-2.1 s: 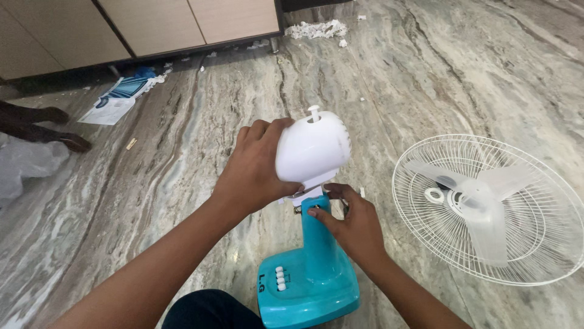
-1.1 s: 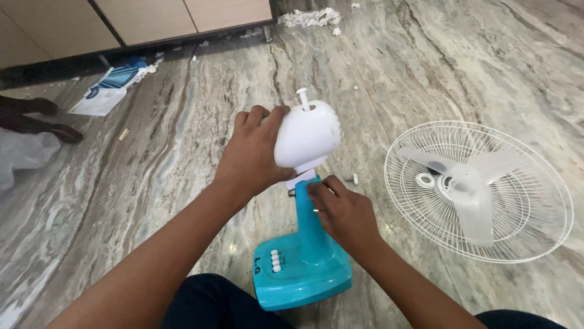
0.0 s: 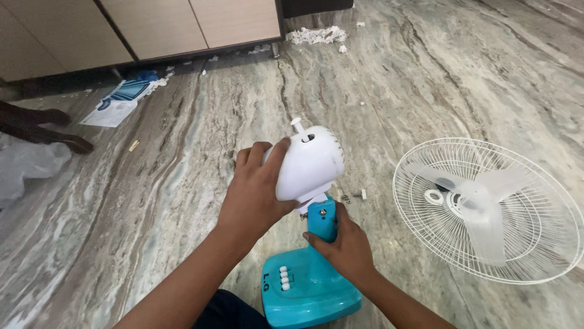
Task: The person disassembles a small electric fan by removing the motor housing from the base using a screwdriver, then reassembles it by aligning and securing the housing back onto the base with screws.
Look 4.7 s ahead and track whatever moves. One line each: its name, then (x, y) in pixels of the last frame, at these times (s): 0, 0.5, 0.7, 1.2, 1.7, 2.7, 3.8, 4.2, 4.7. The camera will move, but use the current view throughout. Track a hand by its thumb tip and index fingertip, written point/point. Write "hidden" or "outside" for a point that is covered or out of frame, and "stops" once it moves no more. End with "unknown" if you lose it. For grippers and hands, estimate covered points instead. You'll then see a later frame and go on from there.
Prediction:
teal and white table fan body: (318, 212) (321, 207) (319, 203) (321, 206) (321, 209) (322, 206) (299, 217) (302, 220) (306, 221)
left hand: (297, 207)/(286, 139) (296, 207)/(314, 138) (298, 208)/(300, 139) (309, 211)/(305, 139) (316, 207)/(312, 135) (332, 194)/(341, 128) (258, 205)/(249, 184) (268, 212)/(260, 189) (270, 211)/(257, 189)
right hand: (306, 236)/(328, 207) (310, 219)/(326, 194) (310, 214)/(327, 183) (314, 218)/(329, 184) (327, 212)/(339, 202) (320, 221)/(345, 196) (312, 233)/(316, 196) (306, 228)/(312, 217) (313, 230)/(311, 219)

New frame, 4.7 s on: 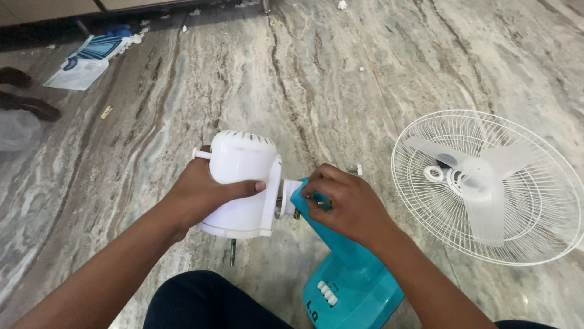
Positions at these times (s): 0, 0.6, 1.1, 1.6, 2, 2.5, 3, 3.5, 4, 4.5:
teal and white table fan body: (300, 199) (298, 209) (296, 210) (291, 195) (281, 200) (278, 204) (279, 201) (282, 211) (277, 215) (278, 215)
small screwdriver: (318, 201) (321, 223) (312, 208) (304, 194) (293, 189) (279, 195) (289, 188) (295, 198) (288, 202) (288, 202)
left hand: (260, 188)/(245, 163) (257, 198)/(236, 172) (256, 199)/(232, 173) (251, 186)/(234, 176) (239, 196)/(236, 198) (241, 199)/(242, 197) (238, 203)/(237, 188) (232, 206)/(228, 192) (223, 213)/(216, 195) (228, 214)/(220, 199)
right hand: (308, 208)/(306, 196) (306, 225)/(305, 213) (310, 225)/(306, 212) (299, 197)/(298, 188) (286, 194)/(282, 188) (288, 199)/(278, 192) (294, 190)/(289, 181) (297, 203)/(296, 193) (294, 208)/(289, 195) (293, 208)/(289, 196)

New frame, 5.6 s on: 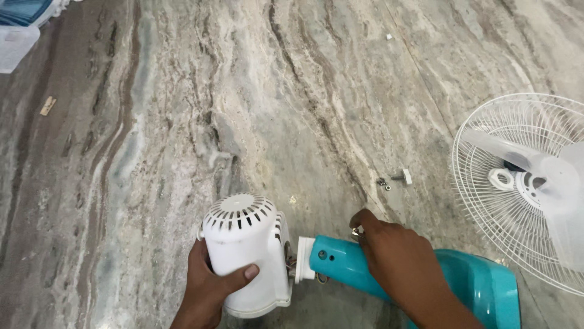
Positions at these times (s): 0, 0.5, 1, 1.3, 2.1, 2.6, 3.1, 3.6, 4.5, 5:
small screwdriver: (357, 232) (370, 230) (384, 234) (389, 232) (337, 254) (336, 254) (337, 251) (349, 265) (345, 233) hidden
right hand: (364, 241)/(358, 224) (370, 236)/(372, 225) (383, 242)/(389, 232) (387, 240)/(394, 232) (348, 259)/(342, 253) (352, 261)/(344, 247) (351, 260)/(340, 250) (346, 263)/(331, 242) (336, 248)/(339, 233) (334, 247)/(333, 238)

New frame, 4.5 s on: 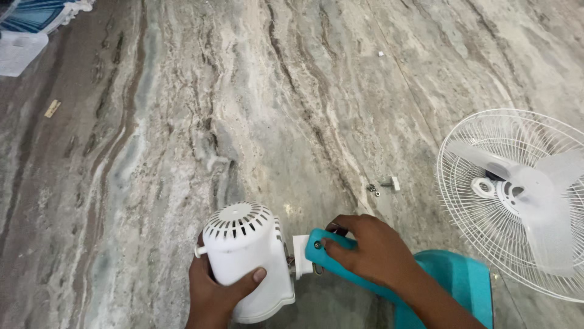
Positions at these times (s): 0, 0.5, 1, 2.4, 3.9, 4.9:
teal and white table fan body: (319, 249) (326, 254) (314, 243) (291, 230) (288, 199) (258, 177)
right hand: (327, 245)/(331, 233) (325, 245)/(325, 238) (320, 243)/(318, 204) (306, 252)/(330, 219) (370, 234)/(369, 216) (373, 200)/(376, 197)

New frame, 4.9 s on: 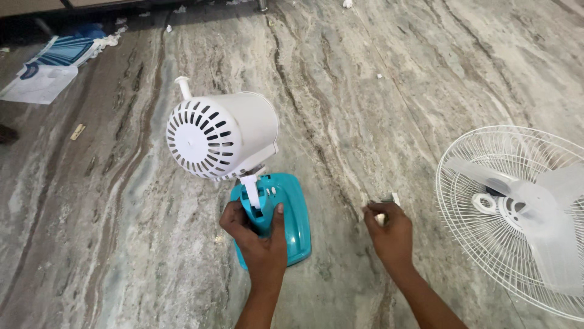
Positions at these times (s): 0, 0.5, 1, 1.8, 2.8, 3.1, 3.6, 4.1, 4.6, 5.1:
small screwdriver: hidden (299, 201) (302, 197) (307, 192) (274, 176) (271, 180) (276, 176) (293, 172) (291, 211) (292, 206)
small metal nut: (368, 207) (270, 190) (269, 190) (272, 190) hidden hidden hidden hidden (261, 191) (261, 189)
left hand: (280, 207)/(239, 198) (275, 210)/(241, 197) (275, 209)/(242, 197) (275, 206)/(240, 195) (266, 205)/(229, 194) (264, 205)/(228, 195) (265, 206)/(228, 194) (267, 206)/(230, 194) (254, 204)/(233, 194) (254, 204)/(233, 192)
right hand: (366, 208)/(370, 206) (273, 196)/(271, 188) (274, 197)/(270, 189) (277, 197)/(275, 181) (278, 182)/(268, 176) (277, 183)/(270, 182) (269, 189)/(273, 183) (274, 170)/(275, 168) (263, 201)/(262, 188) (265, 198)/(262, 184)

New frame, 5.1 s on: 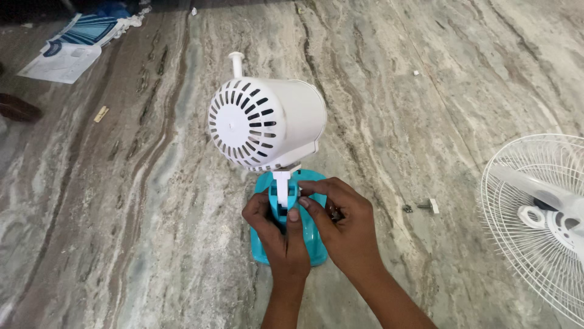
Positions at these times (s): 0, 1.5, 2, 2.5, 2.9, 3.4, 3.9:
right hand: (305, 203)/(302, 187) (307, 205)/(305, 187) (305, 206)/(304, 190) (309, 204)/(307, 192) (303, 204)/(302, 194) (303, 206)/(303, 193) (302, 208)/(307, 213)

